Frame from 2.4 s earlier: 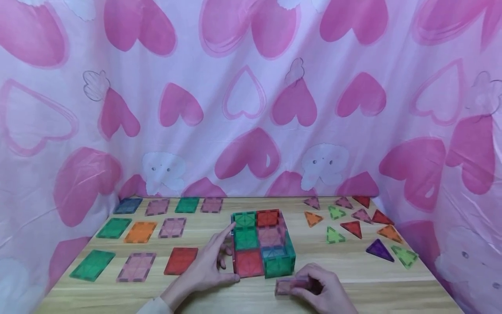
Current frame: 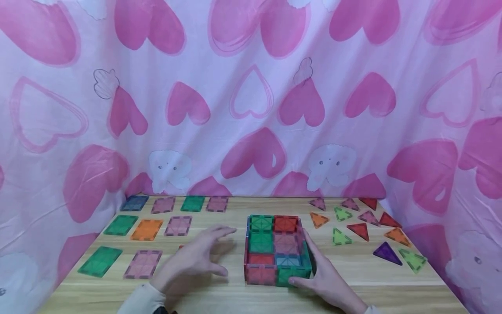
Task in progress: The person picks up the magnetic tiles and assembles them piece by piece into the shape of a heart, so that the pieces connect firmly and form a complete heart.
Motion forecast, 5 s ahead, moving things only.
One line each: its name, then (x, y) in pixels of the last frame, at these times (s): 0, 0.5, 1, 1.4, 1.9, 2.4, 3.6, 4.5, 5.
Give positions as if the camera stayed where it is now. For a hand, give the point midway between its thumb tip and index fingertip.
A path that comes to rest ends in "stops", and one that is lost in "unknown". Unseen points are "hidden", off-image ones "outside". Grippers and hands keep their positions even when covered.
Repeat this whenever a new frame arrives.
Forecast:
red square tile: (188, 259) (189, 259) (197, 259) (216, 224) (280, 222) (287, 227) stops
pink square tile: (217, 204) (217, 204) (217, 204) (217, 204) (217, 204) (217, 204) (219, 204) (227, 222) (248, 214)
left hand: (233, 253) (192, 264) (199, 264) (221, 228) (283, 224) (291, 229) (224, 213) (224, 227) (242, 217)

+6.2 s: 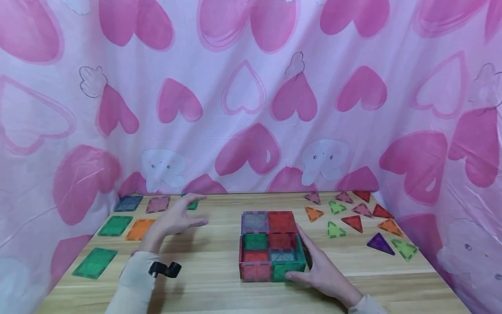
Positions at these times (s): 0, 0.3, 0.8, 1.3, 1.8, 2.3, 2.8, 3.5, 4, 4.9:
pink square tile: (175, 224) (177, 223) (181, 226) (213, 212) (274, 241) (287, 247) stops
pink square tile: (140, 264) (140, 264) (140, 264) (140, 264) (140, 264) (140, 264) (140, 264) (140, 264) (140, 265) (182, 252)
left hand: (207, 209) (186, 222) (181, 229) (212, 214) (274, 243) (289, 253) (280, 234) (182, 242) (151, 265) (184, 254)

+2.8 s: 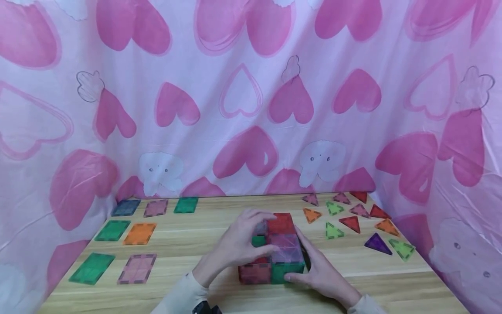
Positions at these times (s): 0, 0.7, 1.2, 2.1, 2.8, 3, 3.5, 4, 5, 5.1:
magnetic tile box: (272, 249) (270, 249) (270, 248) (270, 249) (271, 249) (271, 249) (271, 249) (262, 243) (229, 210) (229, 210)
pink square tile: (256, 275) (256, 275) (256, 275) (256, 275) (256, 275) (256, 275) (256, 275) (247, 267) (216, 227) (216, 226)
red square tile: (281, 223) (281, 223) (281, 223) (281, 223) (281, 223) (281, 223) (281, 223) (273, 218) (239, 190) (239, 189)
pink square tile: (253, 223) (253, 223) (253, 223) (253, 223) (253, 223) (253, 223) (253, 223) (248, 219) (217, 190) (217, 190)
pink square tile: (285, 248) (285, 248) (285, 248) (285, 248) (285, 248) (285, 248) (285, 248) (277, 241) (239, 205) (239, 206)
pink square tile: (136, 269) (137, 269) (138, 268) (181, 255) (256, 249) (256, 248) (255, 249) (248, 242) (216, 206) (216, 207)
left hand: (279, 235) (180, 245) (149, 269) (183, 257) (257, 253) (257, 251) (245, 236) (242, 249) (213, 224) (213, 224)

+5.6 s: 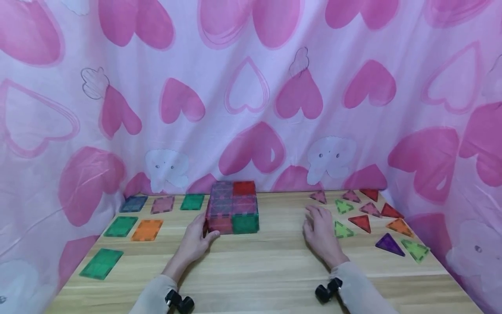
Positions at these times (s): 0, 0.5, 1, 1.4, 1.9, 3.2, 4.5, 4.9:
orange triangle tile: (310, 219) (301, 224) (281, 242) (278, 254) (263, 264) (266, 254) (261, 251) (261, 252)
lime green triangle tile: (342, 230) (342, 230) (342, 230) (342, 230) (340, 230) (294, 244) (275, 248) (275, 249)
left hand: (216, 221) (212, 214) (262, 245) (271, 260) (264, 276) (272, 258) (267, 257) (267, 257)
right hand: (305, 215) (303, 234) (286, 254) (305, 242) (335, 230) (294, 248) (384, 238) (375, 250)

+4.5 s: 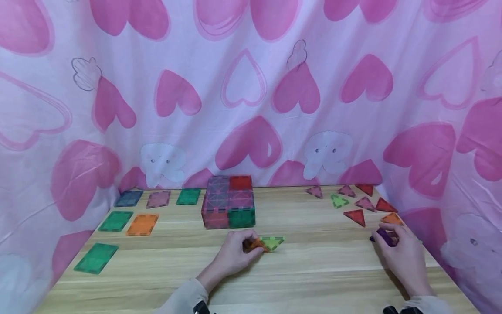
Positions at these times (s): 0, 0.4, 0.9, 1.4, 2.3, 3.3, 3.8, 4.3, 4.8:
orange triangle tile: (258, 245) (258, 245) (257, 245) (258, 245) (259, 246) (302, 234) (295, 219) (273, 202) (264, 193)
lime green triangle tile: (271, 242) (272, 243) (272, 243) (272, 243) (273, 244) (315, 236) (305, 223) (281, 204) (271, 195)
purple triangle tile: (384, 235) (375, 236) (362, 244) (325, 248) (291, 246) (326, 245) (313, 233) (289, 213) (278, 204)
right hand: (378, 232) (370, 243) (355, 244) (317, 251) (280, 252) (329, 248) (317, 238) (291, 220) (279, 209)

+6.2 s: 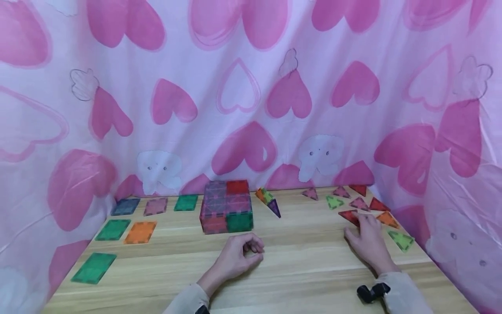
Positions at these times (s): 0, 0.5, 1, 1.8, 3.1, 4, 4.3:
red triangle tile: (350, 216) (316, 230) (277, 250) (277, 253) (266, 250) stops
lime green triangle tile: (402, 240) (402, 240) (402, 240) (402, 240) (401, 240) (308, 242) (284, 244)
left hand: (264, 254) (264, 254) (266, 253) (275, 247) (269, 254) stops
right hand: (350, 222) (322, 237) (285, 262) (349, 229) (399, 241) (304, 247) (282, 250)

